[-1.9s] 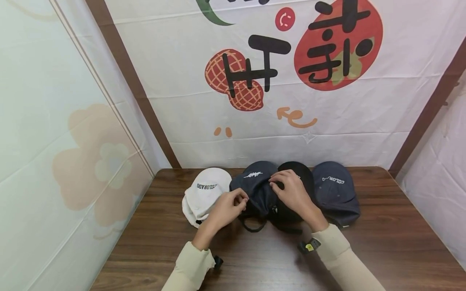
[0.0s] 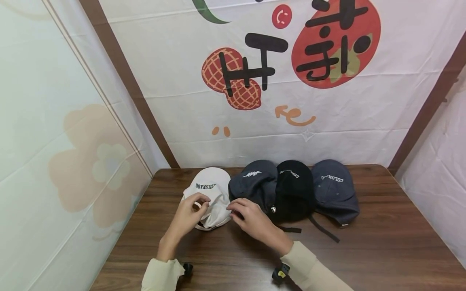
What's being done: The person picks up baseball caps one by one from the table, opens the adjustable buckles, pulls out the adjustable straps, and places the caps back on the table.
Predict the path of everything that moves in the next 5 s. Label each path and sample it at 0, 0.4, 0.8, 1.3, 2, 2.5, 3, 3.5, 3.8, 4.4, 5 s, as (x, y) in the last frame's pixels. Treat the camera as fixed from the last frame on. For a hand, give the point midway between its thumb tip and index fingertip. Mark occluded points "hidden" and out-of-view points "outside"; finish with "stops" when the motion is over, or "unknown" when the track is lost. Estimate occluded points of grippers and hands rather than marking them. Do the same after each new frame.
left hand: (199, 203) (187, 205) (182, 209) (184, 209) (184, 204) (184, 202) (182, 198) (181, 195) (181, 193) (183, 188) (185, 186)
right hand: (219, 211) (216, 212) (213, 214) (212, 220) (215, 222) (215, 220) (215, 219) (217, 214) (218, 210) (221, 206) (226, 200)

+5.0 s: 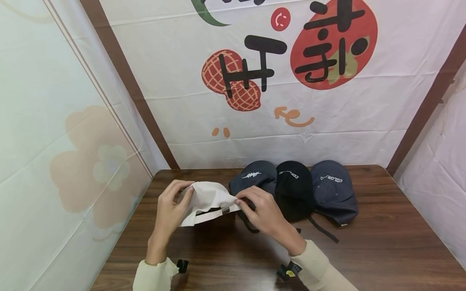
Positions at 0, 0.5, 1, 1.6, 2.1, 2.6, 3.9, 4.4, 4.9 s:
white COLORADO baseball cap: (209, 202) (214, 200) (220, 202) (228, 202) (233, 201) (233, 200) (251, 215) (263, 214) (266, 213)
left hand: (185, 186) (190, 184) (196, 184) (200, 182) (211, 195) (207, 192) (220, 188) (233, 191) (249, 185)
right hand: (226, 200) (232, 196) (240, 191) (248, 187) (251, 184) (250, 184) (263, 183) (272, 179) (275, 177)

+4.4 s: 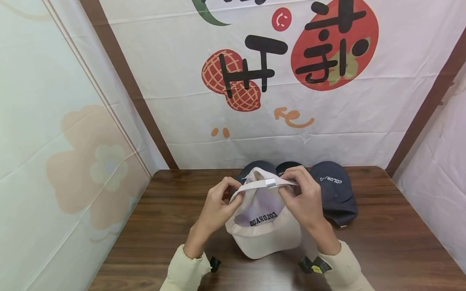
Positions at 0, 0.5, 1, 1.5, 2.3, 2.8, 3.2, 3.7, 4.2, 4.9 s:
white COLORADO baseball cap: (263, 215) (266, 215) (268, 216) (268, 220) (268, 230) (270, 227) (269, 227) (269, 229) (268, 230) (268, 235)
left hand: (233, 192) (249, 187) (264, 185) (264, 184) (262, 184) (260, 181) (254, 176) (256, 181) (255, 188) (257, 185)
right hand: (273, 181) (275, 178) (272, 177) (266, 180) (265, 187) stops

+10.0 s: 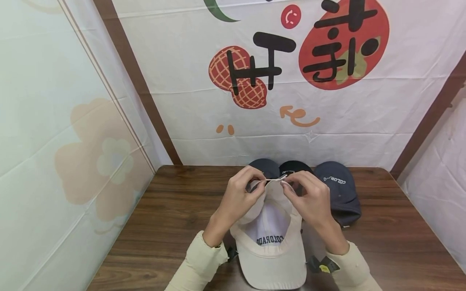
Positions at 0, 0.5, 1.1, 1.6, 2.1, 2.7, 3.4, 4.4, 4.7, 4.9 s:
white COLORADO baseball cap: (269, 237) (272, 236) (273, 235) (274, 235) (273, 235) (273, 236) (265, 230) (244, 213) (241, 212) (239, 211)
left hand: (255, 182) (251, 179) (256, 187) (262, 200) (262, 192) (260, 192) (246, 179) (219, 168) (214, 168) (210, 168)
right hand: (276, 183) (281, 179) (281, 178) (280, 178) (277, 180) (275, 182) (270, 189) (264, 210) (260, 213) (258, 213)

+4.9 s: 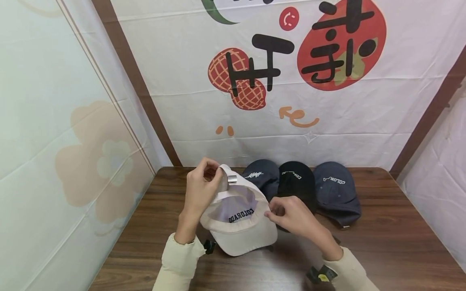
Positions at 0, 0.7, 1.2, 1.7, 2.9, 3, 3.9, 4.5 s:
white COLORADO baseball cap: (240, 212) (229, 198) (225, 188) (223, 181) (220, 165) (220, 165) (231, 174) (239, 188)
left hand: (210, 169) (194, 165) (187, 163) (186, 163) (186, 164) (187, 165) (207, 182) (223, 200)
right hand: (258, 214) (247, 202) (244, 192) (240, 183) (238, 170) (239, 170) (246, 171) (251, 173)

